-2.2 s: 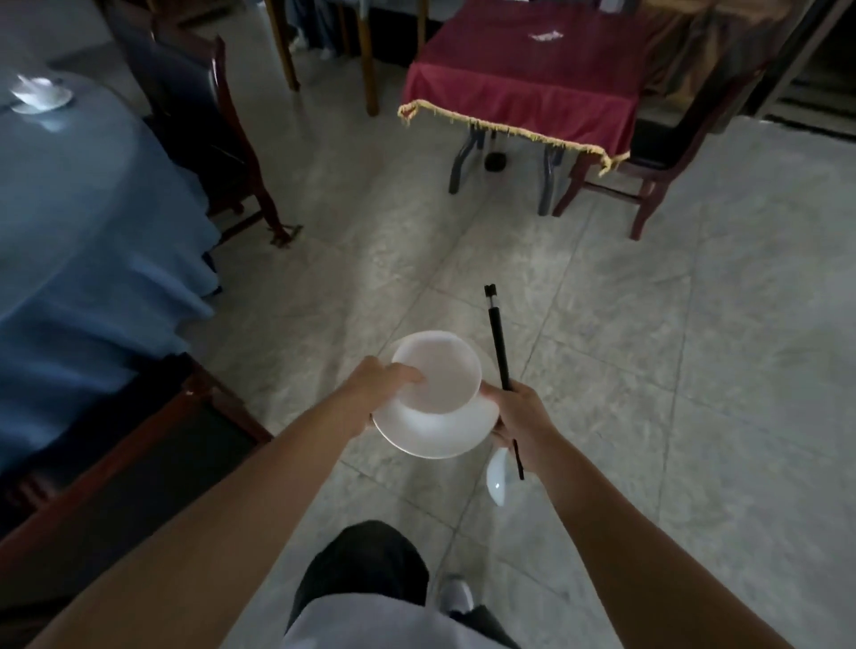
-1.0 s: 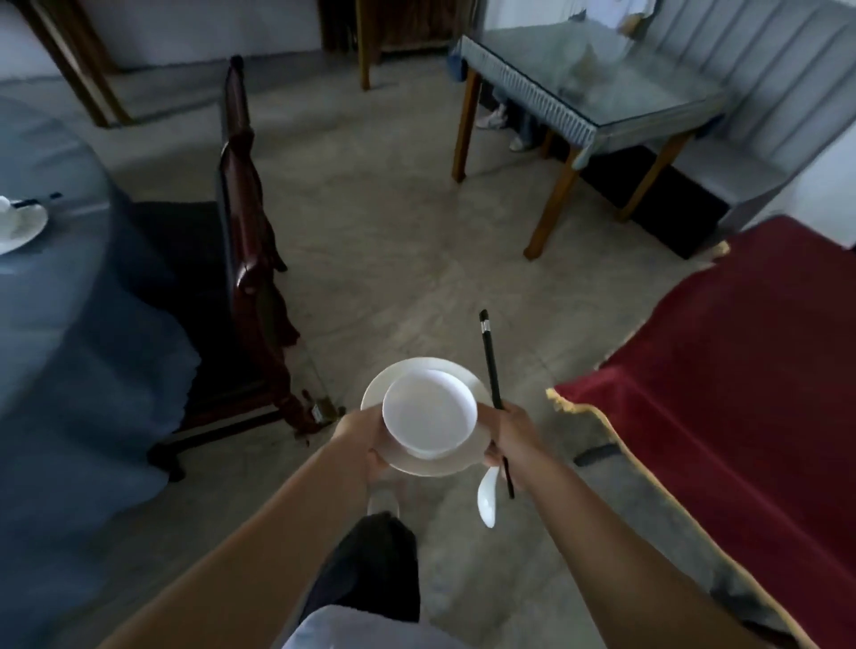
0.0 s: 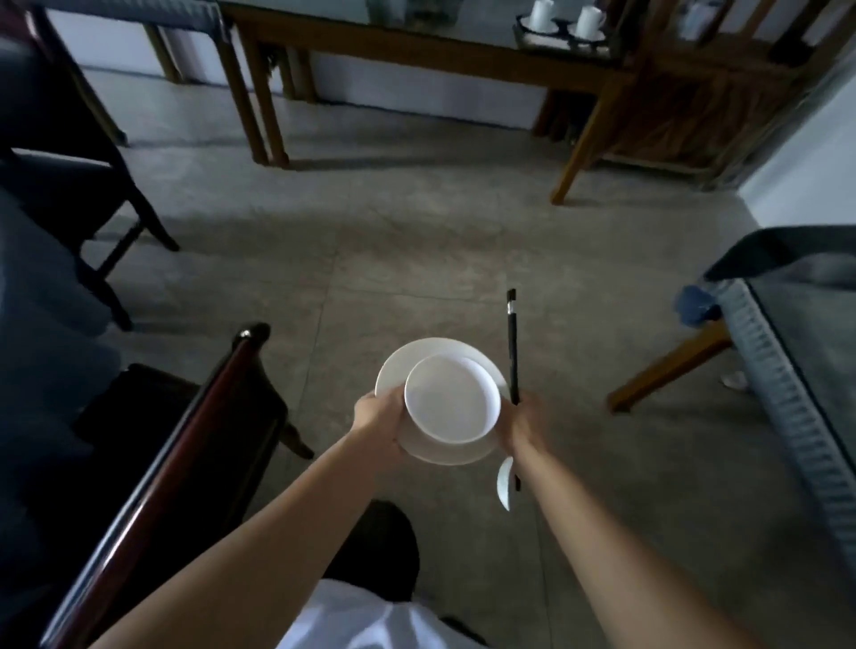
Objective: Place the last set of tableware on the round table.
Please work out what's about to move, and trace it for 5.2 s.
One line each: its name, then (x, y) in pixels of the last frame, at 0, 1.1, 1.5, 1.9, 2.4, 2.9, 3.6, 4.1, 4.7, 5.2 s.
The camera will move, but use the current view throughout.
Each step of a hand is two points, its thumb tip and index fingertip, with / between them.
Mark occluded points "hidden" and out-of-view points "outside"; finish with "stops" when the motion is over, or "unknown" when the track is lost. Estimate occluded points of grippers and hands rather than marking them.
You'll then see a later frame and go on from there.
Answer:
white plate: (443, 401) (123, 69) outside outside outside outside stops
small white bowl: (452, 397) (128, 82) outside outside outside outside outside stops
white soup spoon: (504, 479) (187, 67) (42, 53) outside outside outside outside outside outside outside
pair of black chopsticks: (514, 387) (135, 40) outside outside outside outside outside outside outside outside
left hand: (424, 387)/(414, 390) (99, 53)/(103, 71) outside outside outside outside outside outside outside outside
right hand: (485, 399)/(486, 407) (133, 57)/(144, 54) outside outside outside outside outside outside outside outside

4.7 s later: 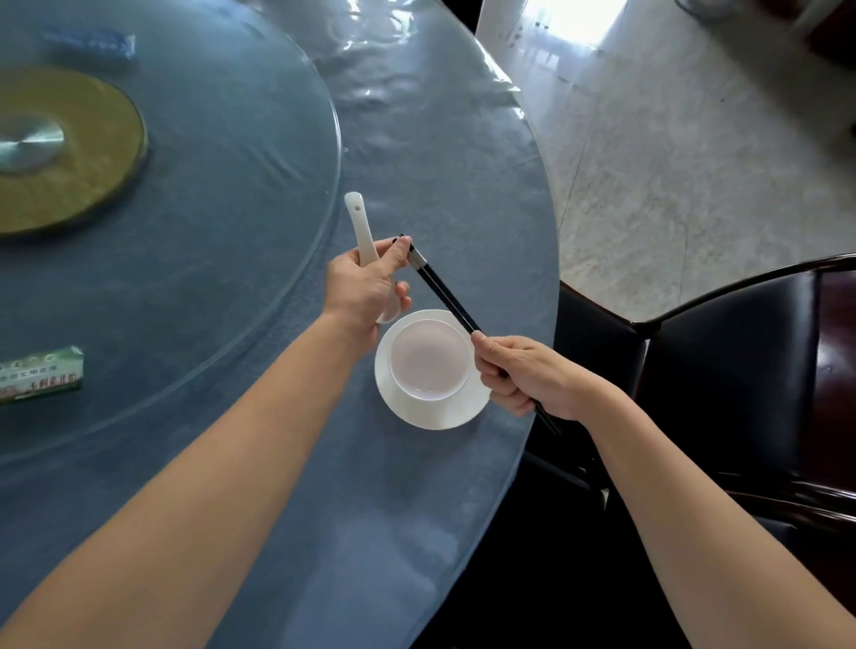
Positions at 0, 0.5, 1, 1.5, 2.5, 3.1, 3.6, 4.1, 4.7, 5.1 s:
white soup spoon: (368, 252) (370, 264) (388, 321) (392, 362) (359, 375) (366, 367) (365, 366) (357, 350) (445, 365) (439, 347)
pair of black chopsticks: (476, 333) (480, 342) (540, 326) (547, 240) (453, 336) stops
left hand: (409, 240)/(405, 248) (416, 266)/(417, 268) (426, 302)/(426, 302) (426, 349)/(430, 350) (393, 368)/(396, 373) (394, 365)/(388, 360) (395, 364)/(389, 360) (376, 343)/(384, 358) (446, 370)/(456, 373) (407, 367)/(421, 350)
right hand: (471, 331)/(503, 365) (474, 347)/(499, 386) (486, 330)/(491, 287) (506, 275)/(506, 287) (469, 340)/(467, 336) (468, 344)/(472, 337) (469, 342)/(475, 336) (476, 339)/(488, 338) (467, 347)/(466, 331) (458, 308)/(449, 300)

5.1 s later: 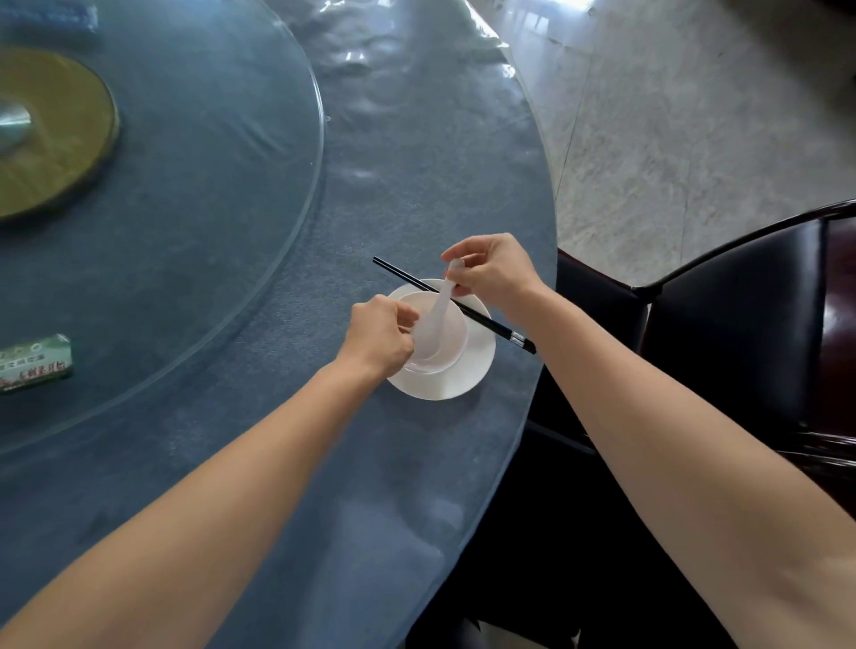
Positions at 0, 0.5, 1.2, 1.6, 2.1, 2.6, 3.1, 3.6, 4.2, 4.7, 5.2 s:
white soup spoon: (436, 314) (437, 323) (443, 317) (443, 317) (443, 317) (443, 317) (443, 317) (443, 317) (448, 314) stops
left hand: (404, 337)/(417, 319) (401, 347)/(391, 320) (465, 483)/(473, 483) outside outside (838, 646)/(841, 638) (679, 446)/(674, 437) (517, 400)/(513, 406) (433, 397)/(449, 398) (446, 389)/(462, 385) (444, 393)/(462, 388)
right hand: (454, 272)/(444, 265) (452, 283)/(449, 274) (575, 430)/(570, 428) outside outside outside (789, 396)/(779, 398) (572, 283)/(560, 284) (490, 303)/(495, 314) (483, 304)/(495, 315) (481, 307)/(490, 316)

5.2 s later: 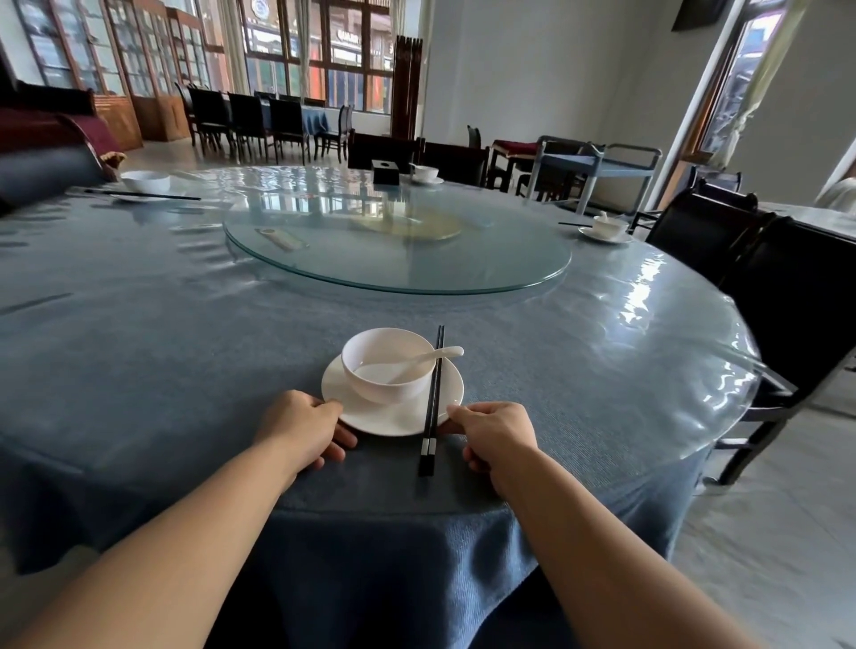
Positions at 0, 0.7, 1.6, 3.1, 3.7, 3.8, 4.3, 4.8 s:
pair of black chopsticks: (433, 397) (433, 398) (424, 383) stops
left hand: (331, 406)/(346, 433) (332, 406)/(344, 435) (320, 425)/(333, 447) unknown
right hand: (448, 405)/(445, 421) (457, 413)/(443, 429) (463, 480)/(459, 458) unknown

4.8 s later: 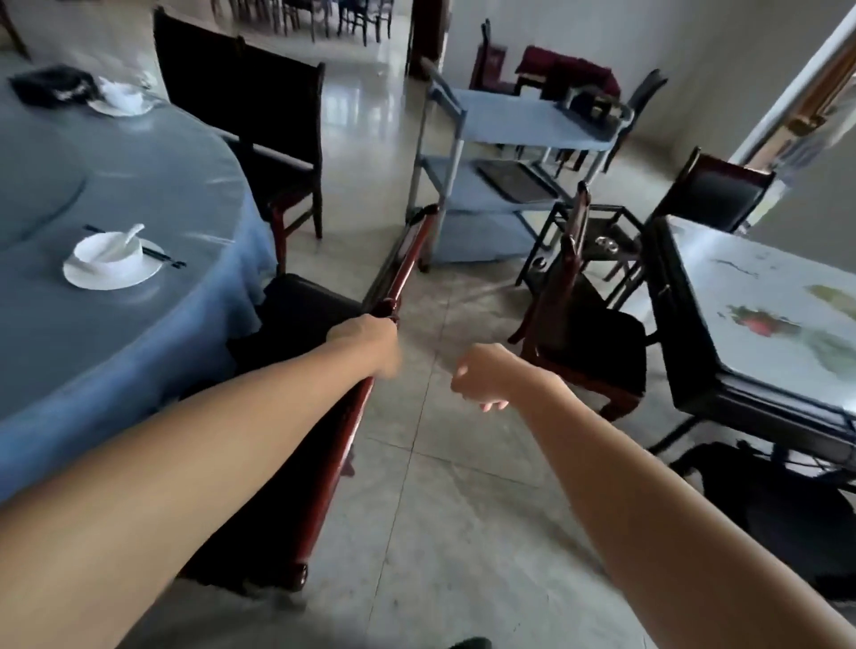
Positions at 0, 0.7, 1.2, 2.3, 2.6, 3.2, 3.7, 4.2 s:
left hand: (385, 357)/(377, 351) (287, 269)/(270, 274) (166, 268)/(168, 279) (136, 270)/(148, 283) (129, 286)/(133, 288) (134, 287)/(139, 287) stops
right hand: (462, 381)/(459, 389) (323, 229)/(316, 235) (199, 228)/(201, 237) (167, 246)/(174, 261) (160, 243)/(171, 259) (164, 253)/(170, 255) stops

